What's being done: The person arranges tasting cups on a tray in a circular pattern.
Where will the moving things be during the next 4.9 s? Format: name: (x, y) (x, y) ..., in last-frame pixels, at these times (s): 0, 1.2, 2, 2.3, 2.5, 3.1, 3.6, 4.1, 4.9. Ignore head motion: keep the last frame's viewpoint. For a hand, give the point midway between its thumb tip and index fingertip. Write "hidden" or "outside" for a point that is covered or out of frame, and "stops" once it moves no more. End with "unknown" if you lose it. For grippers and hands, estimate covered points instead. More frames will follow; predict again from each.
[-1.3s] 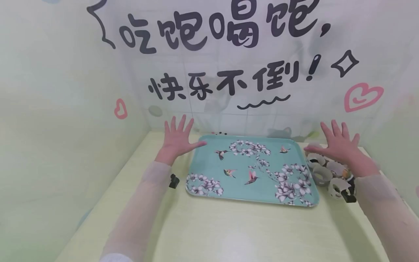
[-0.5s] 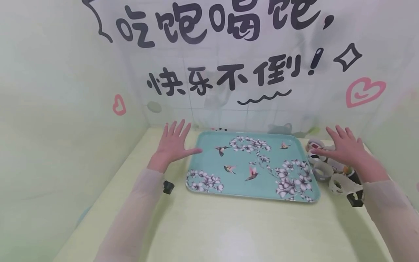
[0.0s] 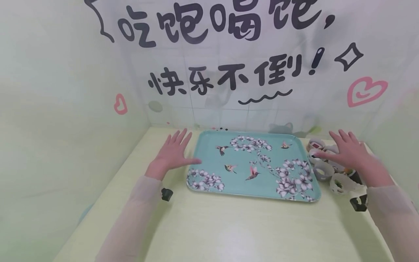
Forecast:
left hand: (190, 147) (193, 170) (193, 173) stops
right hand: (318, 142) (323, 154) (326, 155) (330, 156) (333, 158) (350, 160) (368, 163) (374, 176) (361, 179)

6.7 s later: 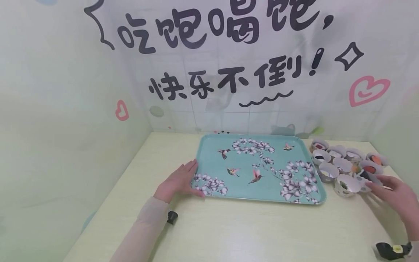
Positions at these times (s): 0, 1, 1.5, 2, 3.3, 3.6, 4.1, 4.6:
white paper cup with black sushi cone: (368, 181) (367, 160) (351, 153) (325, 147) (269, 132) (258, 131) (254, 133) (251, 137)
right hand: (367, 179) (365, 161) (345, 153) (324, 145) (267, 131) (258, 131) (252, 133) (249, 136)

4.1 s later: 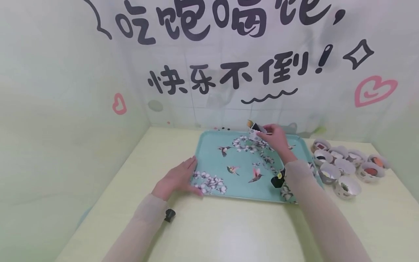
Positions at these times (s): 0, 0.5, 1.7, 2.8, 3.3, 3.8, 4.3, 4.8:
right hand: (254, 131) (250, 134) (258, 134) (270, 136) (279, 144) (296, 153) (315, 158) (329, 161)

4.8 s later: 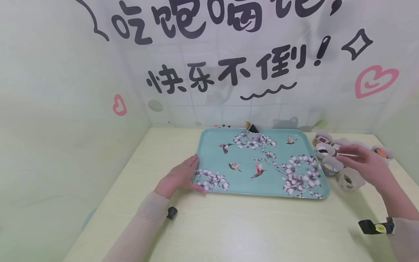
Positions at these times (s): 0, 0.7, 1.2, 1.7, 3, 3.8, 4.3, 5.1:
right hand: (330, 155) (349, 163) (353, 169) (350, 176) (348, 178) (350, 177) stops

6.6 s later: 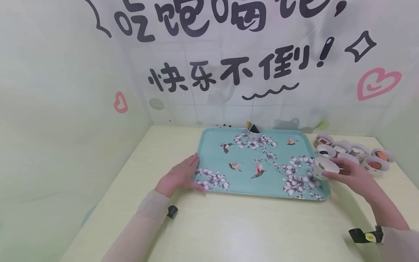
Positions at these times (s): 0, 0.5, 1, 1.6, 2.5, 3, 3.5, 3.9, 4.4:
white paper cup with green-topped food: (325, 168) (321, 162) (316, 156) (306, 150) (290, 141) (282, 137) (275, 137) (272, 137) (270, 137)
right hand: (321, 167) (316, 160) (310, 153) (300, 148) (283, 138) (276, 136) (270, 135) (267, 136) (265, 136)

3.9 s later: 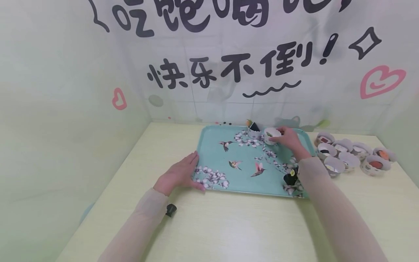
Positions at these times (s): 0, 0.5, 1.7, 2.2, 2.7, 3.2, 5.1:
right hand: (267, 134) (266, 135) (271, 132) (279, 132) (284, 134) (291, 136) (335, 144)

